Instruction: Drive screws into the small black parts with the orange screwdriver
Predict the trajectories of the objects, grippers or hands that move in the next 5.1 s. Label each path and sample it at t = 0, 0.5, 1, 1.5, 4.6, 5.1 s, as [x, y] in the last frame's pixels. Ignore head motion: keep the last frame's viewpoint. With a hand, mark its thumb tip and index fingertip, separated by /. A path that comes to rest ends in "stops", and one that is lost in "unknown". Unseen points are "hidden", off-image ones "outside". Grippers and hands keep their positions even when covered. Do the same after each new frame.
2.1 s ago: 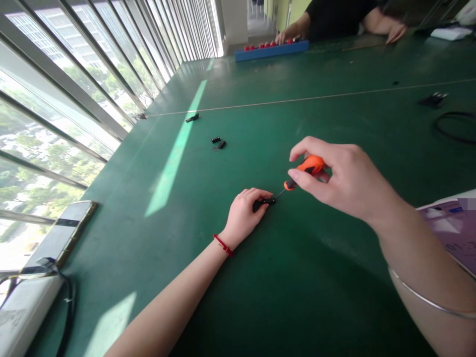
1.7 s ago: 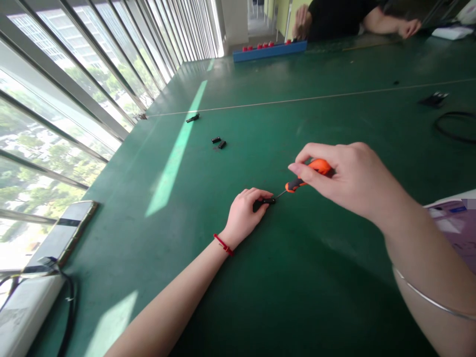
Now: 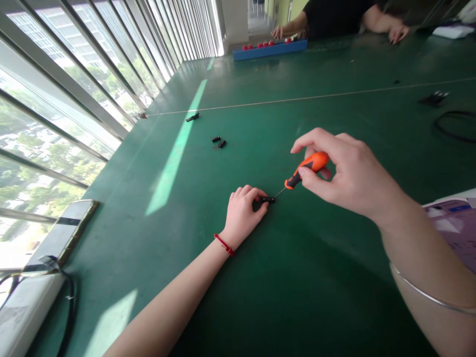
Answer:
orange and black screwdriver: [299, 176] [300, 179] [296, 176] [299, 181] [344, 183] [313, 220]
left hand: [265, 204]/[266, 200] [265, 203]/[266, 201] [265, 204]/[266, 201] [265, 204]/[266, 200] [270, 204]/[264, 204] [269, 207]/[277, 201]
right hand: [300, 169]/[292, 161] [295, 174]/[292, 171] [295, 178]/[289, 165] [294, 177]/[292, 172] [339, 183]/[319, 182] [304, 226]/[303, 216]

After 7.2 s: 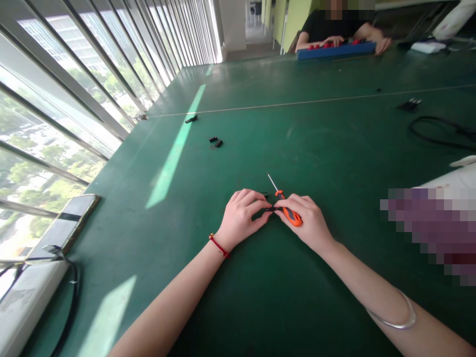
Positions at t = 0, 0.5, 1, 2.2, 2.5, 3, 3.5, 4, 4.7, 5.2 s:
orange and black screwdriver: [286, 204] [289, 202] [288, 203] [288, 204] [288, 204] [290, 201] [302, 197] [307, 204] [306, 206] [306, 198]
small black plastic part: [263, 210] [258, 201] [154, 200] [120, 210] [122, 210] [197, 190] [262, 184] [262, 183] [265, 183] [261, 185]
left hand: [270, 212]/[270, 209] [262, 203]/[263, 203] [161, 205]/[160, 203] [117, 216]/[113, 214] [118, 216]/[114, 213] [200, 193]/[199, 191] [265, 185]/[267, 183] stops
right hand: [278, 211]/[275, 208] [283, 207]/[279, 204] [281, 209]/[277, 206] [282, 210]/[277, 207] [282, 210]/[278, 207] [285, 204]/[280, 201] [297, 201]/[295, 194] [299, 207]/[299, 200] [298, 205]/[298, 200] [299, 202]/[315, 187]

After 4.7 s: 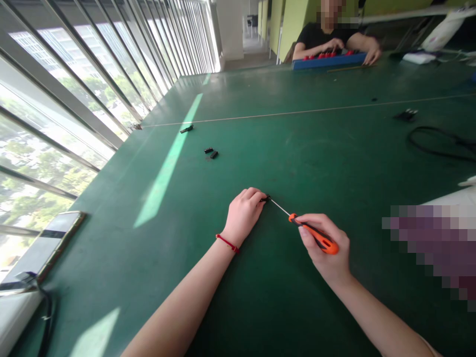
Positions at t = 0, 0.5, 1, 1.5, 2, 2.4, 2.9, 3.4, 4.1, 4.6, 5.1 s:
orange and black screwdriver: [307, 229] [307, 221] [280, 171] [272, 170] [273, 173] stops
small black plastic part: [263, 199] [259, 201] [253, 198] stops
left hand: [262, 201]/[266, 200] [261, 202]/[265, 200] [254, 201]/[259, 199] stops
right hand: [299, 228]/[299, 222] [300, 225]/[317, 209] [275, 169]/[281, 155] [267, 161]/[270, 164] [265, 169]/[269, 168] [270, 161]/[266, 158] [266, 165]/[269, 161] [270, 165]/[269, 160] [268, 167]/[268, 160] [268, 166]/[268, 163] [267, 165]/[271, 167]

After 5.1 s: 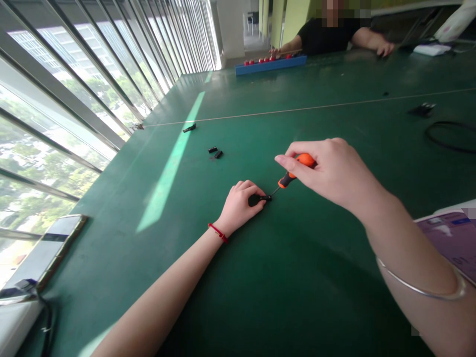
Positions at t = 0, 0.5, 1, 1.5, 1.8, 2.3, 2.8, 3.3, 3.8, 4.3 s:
orange and black screwdriver: [291, 174] [285, 174] [289, 177] [290, 191] [292, 207] [299, 229] [300, 222] [302, 220] [297, 218] [297, 232]
small black plastic part: [259, 199] [259, 199] [259, 199] [262, 207] [263, 222] [264, 229] stops
left hand: [263, 202]/[265, 199] [263, 202]/[264, 200] [265, 202]/[267, 200] [268, 210]/[270, 208] [269, 225]/[271, 223] [271, 232]/[273, 228] [269, 233]/[274, 228] [268, 233]/[273, 229] [269, 233]/[274, 229] [268, 233]/[273, 224]
right hand: [282, 164]/[286, 167] [280, 169]/[282, 165] [282, 165]/[286, 167] [283, 184]/[285, 173] [288, 195]/[289, 187] [296, 208]/[299, 210] [289, 216]/[292, 203] [293, 208]/[295, 201] [288, 211]/[292, 201] [292, 219]/[299, 225]

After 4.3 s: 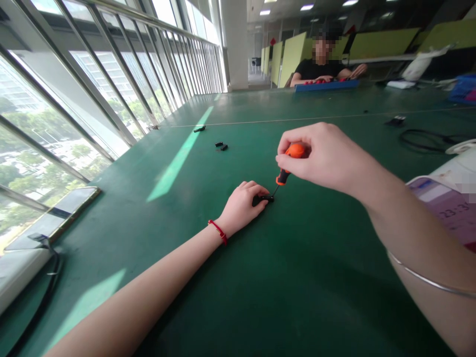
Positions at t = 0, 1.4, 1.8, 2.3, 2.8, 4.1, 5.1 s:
orange and black screwdriver: [286, 170] [288, 163] [288, 163] [287, 163] [287, 163] [311, 189] [316, 215]
right hand: [282, 157]/[288, 165] [286, 147]/[289, 158] [285, 148]/[289, 158] [283, 148]/[287, 155] [284, 150]/[286, 153] [300, 191]/[312, 177] [309, 226]/[316, 202]

